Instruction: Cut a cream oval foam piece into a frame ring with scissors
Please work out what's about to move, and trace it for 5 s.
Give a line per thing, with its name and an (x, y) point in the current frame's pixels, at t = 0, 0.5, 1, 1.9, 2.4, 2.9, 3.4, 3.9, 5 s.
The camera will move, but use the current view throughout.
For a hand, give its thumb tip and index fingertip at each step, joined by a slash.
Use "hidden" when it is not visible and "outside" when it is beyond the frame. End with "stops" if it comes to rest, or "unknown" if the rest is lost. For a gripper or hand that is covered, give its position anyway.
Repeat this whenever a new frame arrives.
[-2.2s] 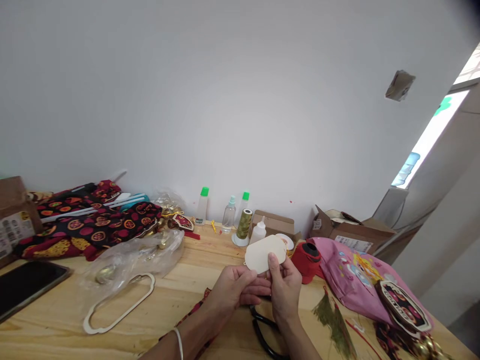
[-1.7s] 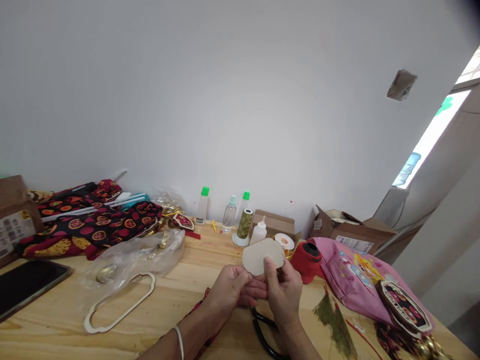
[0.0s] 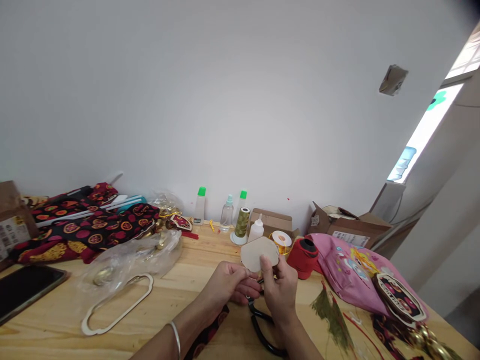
cream oval foam piece: (259, 255) (264, 251) (259, 252) (265, 248) (262, 252) (262, 252) (243, 254) (238, 257) (226, 255)
black-handled scissors: (257, 311) (257, 311) (257, 311) (257, 311) (257, 311) (257, 311) (257, 311) (257, 311) (290, 289)
left hand: (252, 270)/(260, 279) (255, 268)/(259, 277) (252, 268)/(251, 275) (257, 271)/(260, 278) (256, 313)/(258, 321) unknown
right hand: (265, 258)/(262, 266) (268, 255)/(264, 255) (265, 257)/(262, 264) (271, 250)/(268, 257) (270, 249)/(268, 259) (271, 247)/(269, 257) (265, 252)/(250, 268) (260, 255)/(249, 277) (284, 293)/(279, 267)

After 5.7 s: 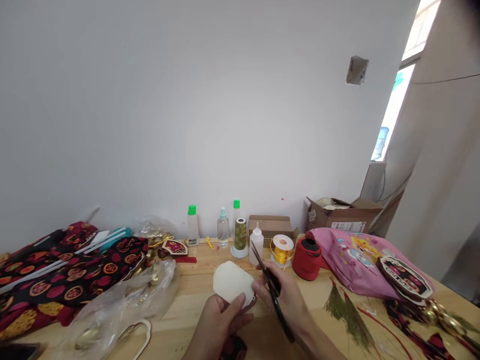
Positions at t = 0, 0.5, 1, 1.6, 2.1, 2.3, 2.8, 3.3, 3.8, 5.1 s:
cream oval foam piece: (234, 284) (217, 279) (218, 285) (217, 285) (223, 291) (217, 287) (224, 291) (220, 287) (216, 286) (216, 286)
black-handled scissors: (273, 291) (272, 297) (271, 300) (270, 300) (278, 290) (268, 300) (276, 295) (272, 299) stops
left hand: (246, 292)/(247, 282) (233, 286)/(230, 273) (231, 291)/(230, 283) (233, 290)/(231, 284) (235, 297)/(233, 288) (232, 293)/(230, 283) (235, 296)/(234, 287) (234, 294)/(233, 285) (231, 292)/(228, 279) (230, 292)/(227, 280)
right hand: (258, 288)/(258, 273) (265, 301)/(262, 285) (267, 302)/(263, 290) (267, 301)/(263, 289) (273, 293)/(270, 283) (269, 301)/(263, 288) (272, 299)/(266, 287) (271, 304)/(264, 287) (269, 305)/(262, 290) (267, 307)/(262, 292)

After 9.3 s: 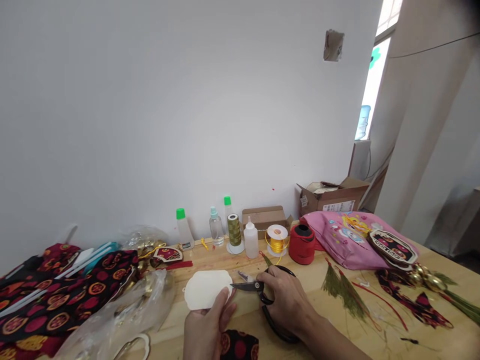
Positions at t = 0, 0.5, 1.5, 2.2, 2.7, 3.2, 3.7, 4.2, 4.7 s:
cream oval foam piece: (209, 290) (209, 289) (208, 287) (218, 292) (219, 291) (222, 295) (221, 294) (220, 294) (213, 291)
black-handled scissors: (266, 293) (266, 293) (260, 310) stops
left hand: (226, 292)/(220, 280) (228, 292)/(223, 282) (225, 285)/(219, 275) (235, 292)/(237, 294) (234, 292)/(237, 294) (235, 297)/(239, 296) (236, 295)/(238, 295) (237, 295)/(237, 294) (232, 293)/(231, 288)
right hand: (266, 298)/(256, 285) (267, 294)/(258, 284) (257, 301)/(252, 300) (242, 287)/(243, 305) (241, 288)/(243, 308) (243, 297)/(245, 308) (242, 293)/(244, 307) (245, 289)/(247, 305) (242, 286)/(241, 302)

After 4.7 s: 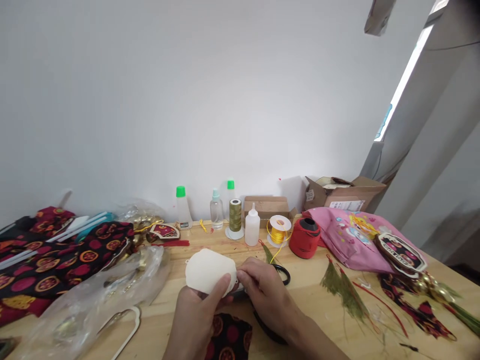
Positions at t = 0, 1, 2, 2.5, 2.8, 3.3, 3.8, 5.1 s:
cream oval foam piece: (211, 272) (215, 276) (212, 273) (216, 275) (212, 273) (212, 270) (224, 290) (228, 302)
left hand: (230, 276)/(229, 271) (232, 279)/(230, 279) (231, 273)/(229, 269) (234, 279)/(232, 275) (231, 276)/(227, 270) (231, 273)/(230, 267) (229, 270)/(225, 258) (229, 272)/(236, 266)
right hand: (242, 271)/(239, 287) (242, 275)/(243, 297) (239, 269)/(238, 288) (244, 274)/(244, 295) (241, 271)/(246, 297) (249, 262)/(253, 282) (243, 273)/(238, 281) (236, 276)/(223, 279)

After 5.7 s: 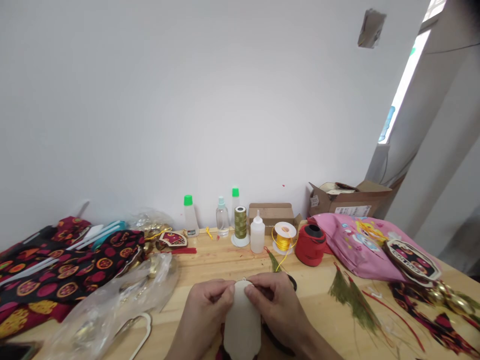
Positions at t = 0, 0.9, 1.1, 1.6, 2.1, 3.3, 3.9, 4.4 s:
cream oval foam piece: (242, 320) (242, 302) (239, 307) (239, 278) (227, 283) (227, 284) (233, 292) (233, 291)
left hand: (236, 286)/(240, 310) (238, 282)/(240, 289) (236, 278)/(241, 276) (222, 269)/(225, 264) (238, 281)/(236, 276) (237, 283)/(231, 268) (242, 293)/(235, 271) (241, 289)/(234, 271)
right hand: (249, 289)/(245, 309) (252, 276)/(243, 284) (248, 283)/(239, 294) (256, 269)/(254, 271) (251, 273)/(247, 283) (249, 288)/(236, 289) (248, 287)/(248, 302) (250, 292)/(244, 297)

